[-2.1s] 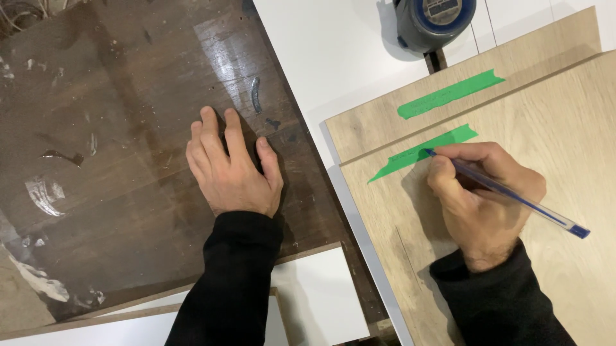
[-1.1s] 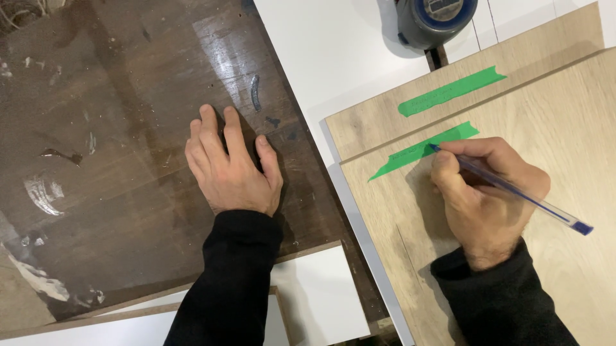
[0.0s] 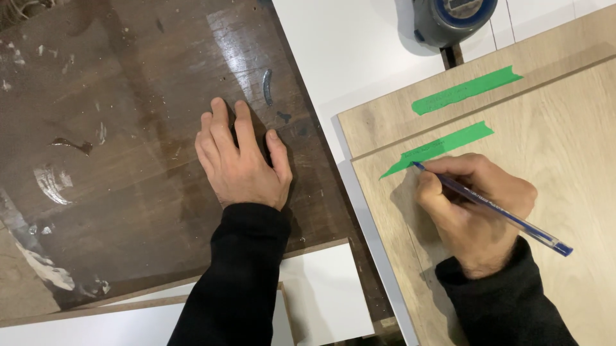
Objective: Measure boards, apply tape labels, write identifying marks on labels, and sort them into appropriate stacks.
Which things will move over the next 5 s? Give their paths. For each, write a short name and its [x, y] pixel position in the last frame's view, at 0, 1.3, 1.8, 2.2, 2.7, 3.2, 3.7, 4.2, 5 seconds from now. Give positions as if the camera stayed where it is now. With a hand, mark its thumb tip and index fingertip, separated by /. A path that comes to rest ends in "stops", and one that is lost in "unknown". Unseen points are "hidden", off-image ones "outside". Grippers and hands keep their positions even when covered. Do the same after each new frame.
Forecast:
blue ballpoint pen: [492, 208] [497, 206] [503, 206] [515, 202] [513, 199] [509, 200] [515, 200] [533, 203] [532, 193]
right hand: [428, 171]/[433, 165] [437, 167]/[441, 164] [442, 166]/[446, 167] [450, 163]/[454, 165] [447, 160]/[453, 162] [445, 160]/[450, 160] [451, 159]/[455, 163] [463, 155]/[469, 158] [464, 151]/[468, 159]

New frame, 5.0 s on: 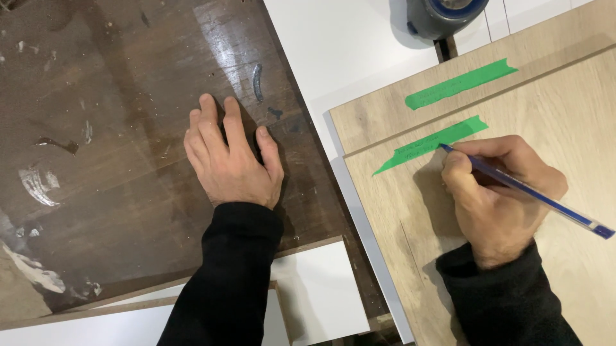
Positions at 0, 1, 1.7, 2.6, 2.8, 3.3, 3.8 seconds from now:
blue ballpoint pen: [526, 190] [552, 191] outside outside stops
pair of light oak panels with green tape labels: [515, 206] [515, 206] [515, 206] [555, 259] [556, 238] [573, 248] hidden
left hand: [258, 131]/[230, 103] [257, 127]/[228, 96] [240, 143]/[198, 107] [446, 303]/[354, 292] [465, 290]/[352, 265] [505, 292]/[377, 303] unknown
right hand: [458, 149]/[462, 157] [485, 137]/[489, 144] outside outside outside outside unknown

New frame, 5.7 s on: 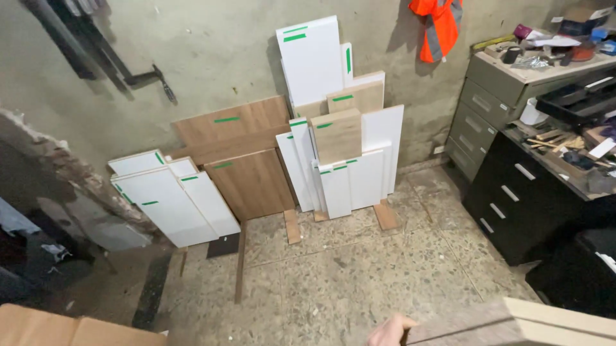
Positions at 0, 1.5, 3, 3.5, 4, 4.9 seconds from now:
pair of light oak panels with green tape labels: [510, 327] [419, 163] [407, 159] [417, 164] [445, 188] [439, 189]
left hand: [412, 327]/[403, 324] [323, 177]/[318, 150] [322, 183]/[326, 173] [325, 188]/[332, 177] [328, 191]/[303, 187] [338, 211]/[317, 199]
right hand: [591, 303]/[577, 282] [431, 168]/[445, 154] [408, 158]/[409, 154] [403, 175]/[412, 160] [482, 180]/[489, 176] [460, 189]/[463, 177]

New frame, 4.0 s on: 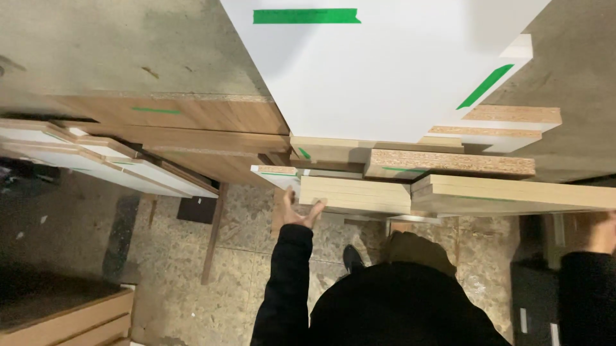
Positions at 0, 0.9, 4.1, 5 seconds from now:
pair of light oak panels with green tape labels: [515, 197] [506, 207] hidden hidden
left hand: [326, 204]/[290, 186] [340, 224]/[312, 195] outside unknown
right hand: [591, 207]/[606, 198] [545, 223]/[558, 198] outside outside

